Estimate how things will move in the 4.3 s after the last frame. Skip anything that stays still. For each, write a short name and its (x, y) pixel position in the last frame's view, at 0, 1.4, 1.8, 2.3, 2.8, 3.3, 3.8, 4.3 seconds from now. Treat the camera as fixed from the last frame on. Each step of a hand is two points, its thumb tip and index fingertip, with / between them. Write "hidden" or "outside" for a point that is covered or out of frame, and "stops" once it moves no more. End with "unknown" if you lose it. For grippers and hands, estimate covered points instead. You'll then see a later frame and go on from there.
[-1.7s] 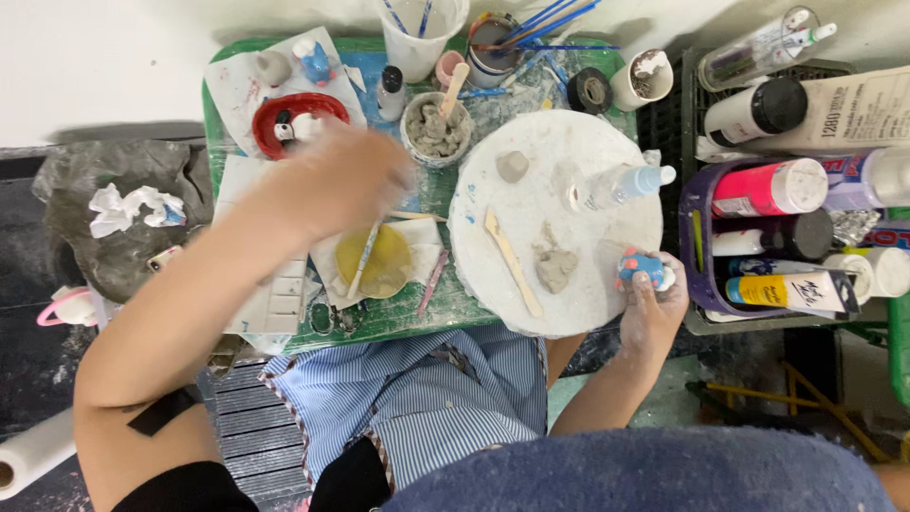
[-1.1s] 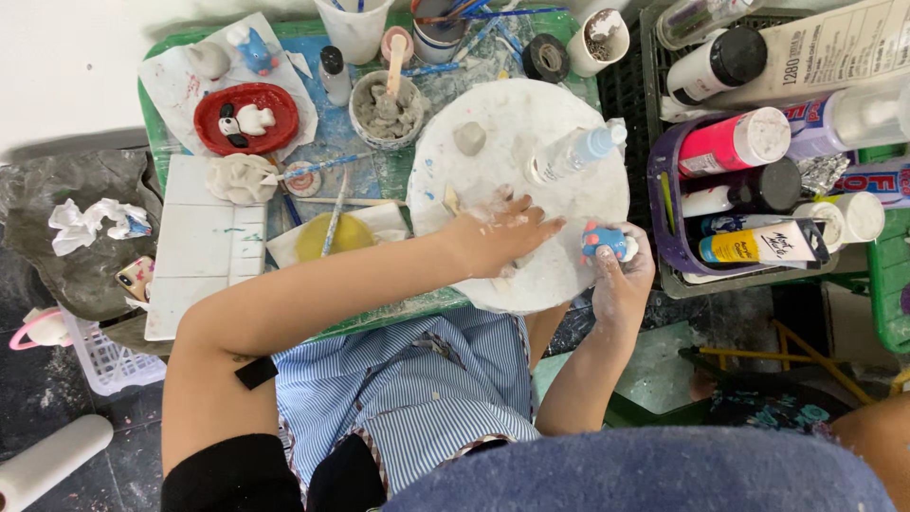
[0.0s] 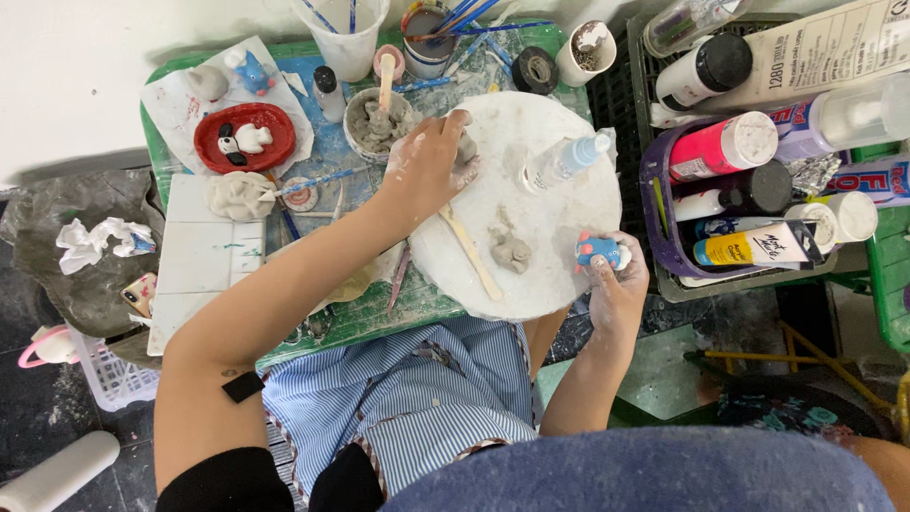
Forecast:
blue and pink figurine: (601, 252) (606, 250) (579, 230) (577, 227) (578, 222) (554, 261) (489, 299) (493, 292)
smooth gray clay ball: (464, 148) hidden (177, 108) (175, 108) (182, 105) (167, 115) stops
left hand: (475, 170)/(463, 117) (380, 216)/(368, 164) (205, 120)/(171, 101) (206, 121)/(176, 101) (195, 123)/(159, 81) (395, 310)/(394, 294) (470, 350)/(462, 328) (477, 335)/(468, 330)
right hand: (596, 255)/(610, 235) (600, 256)/(614, 238) (572, 235)/(592, 217) (570, 230)/(592, 214) (578, 225)/(596, 206) (585, 256)/(560, 230) (518, 280)/(486, 268) (525, 281)/(507, 262)

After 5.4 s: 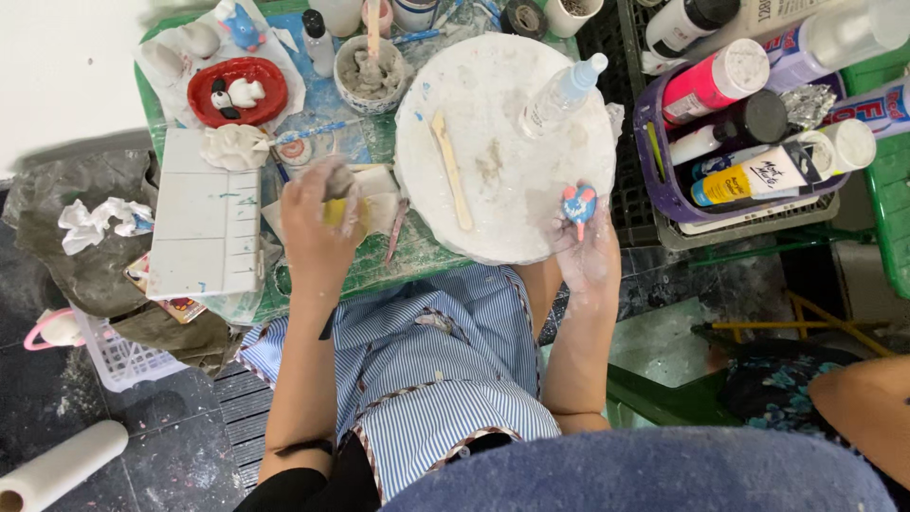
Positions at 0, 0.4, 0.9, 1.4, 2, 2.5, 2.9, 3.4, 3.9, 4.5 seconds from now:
blue and pink figurine: (579, 205) (575, 213) (544, 215) (562, 199) (540, 207) stops
rough gray clay lump: (337, 181) (351, 163) (368, 142) stops
off-white sculpted clay disc: (235, 146) (235, 146) (235, 146) (235, 146) (235, 146) (246, 156) (245, 157) (174, 184) (309, 218) (445, 200)
left hand: (355, 195)/(342, 160) (377, 176)/(362, 133) (383, 233)/(376, 228) (284, 261)/(164, 218) (282, 266)/(164, 221) (294, 269)/(180, 225) (293, 268)/(178, 226) (280, 268)/(160, 238) (246, 264)/(325, 206) (447, 308)/(425, 244)
right hand: (607, 195)/(580, 179) (603, 193)/(561, 181) (570, 204)/(542, 190) (550, 203)/(578, 176) (351, 231)/(362, 170) (257, 180)/(222, 106) (253, 185)/(212, 94) (205, 217)/(135, 130) (321, 253)/(322, 151) (492, 198)/(411, 156)

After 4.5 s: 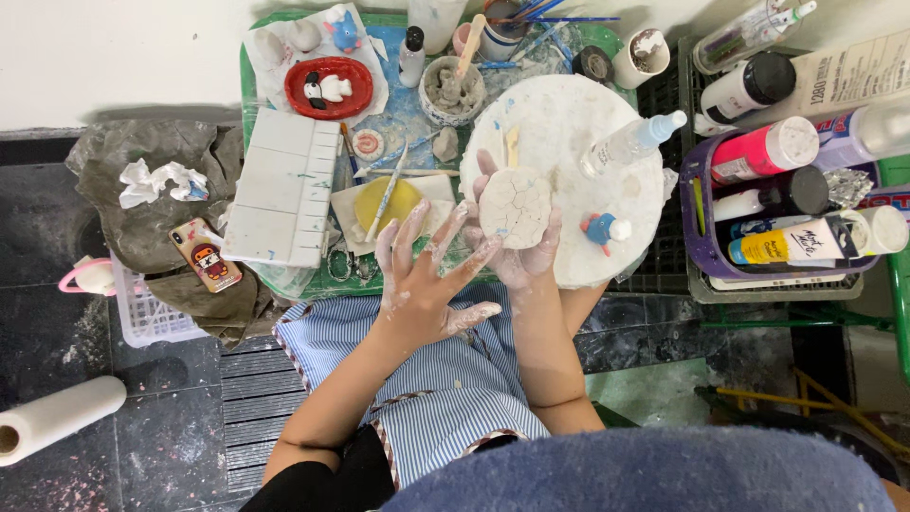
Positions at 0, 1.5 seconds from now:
off-white sculpted clay disc: (515, 208) (496, 234)
left hand: (502, 308)/(494, 244) (510, 275)/(474, 195)
right hand: (562, 213)/(483, 163) (540, 216)/(472, 199)

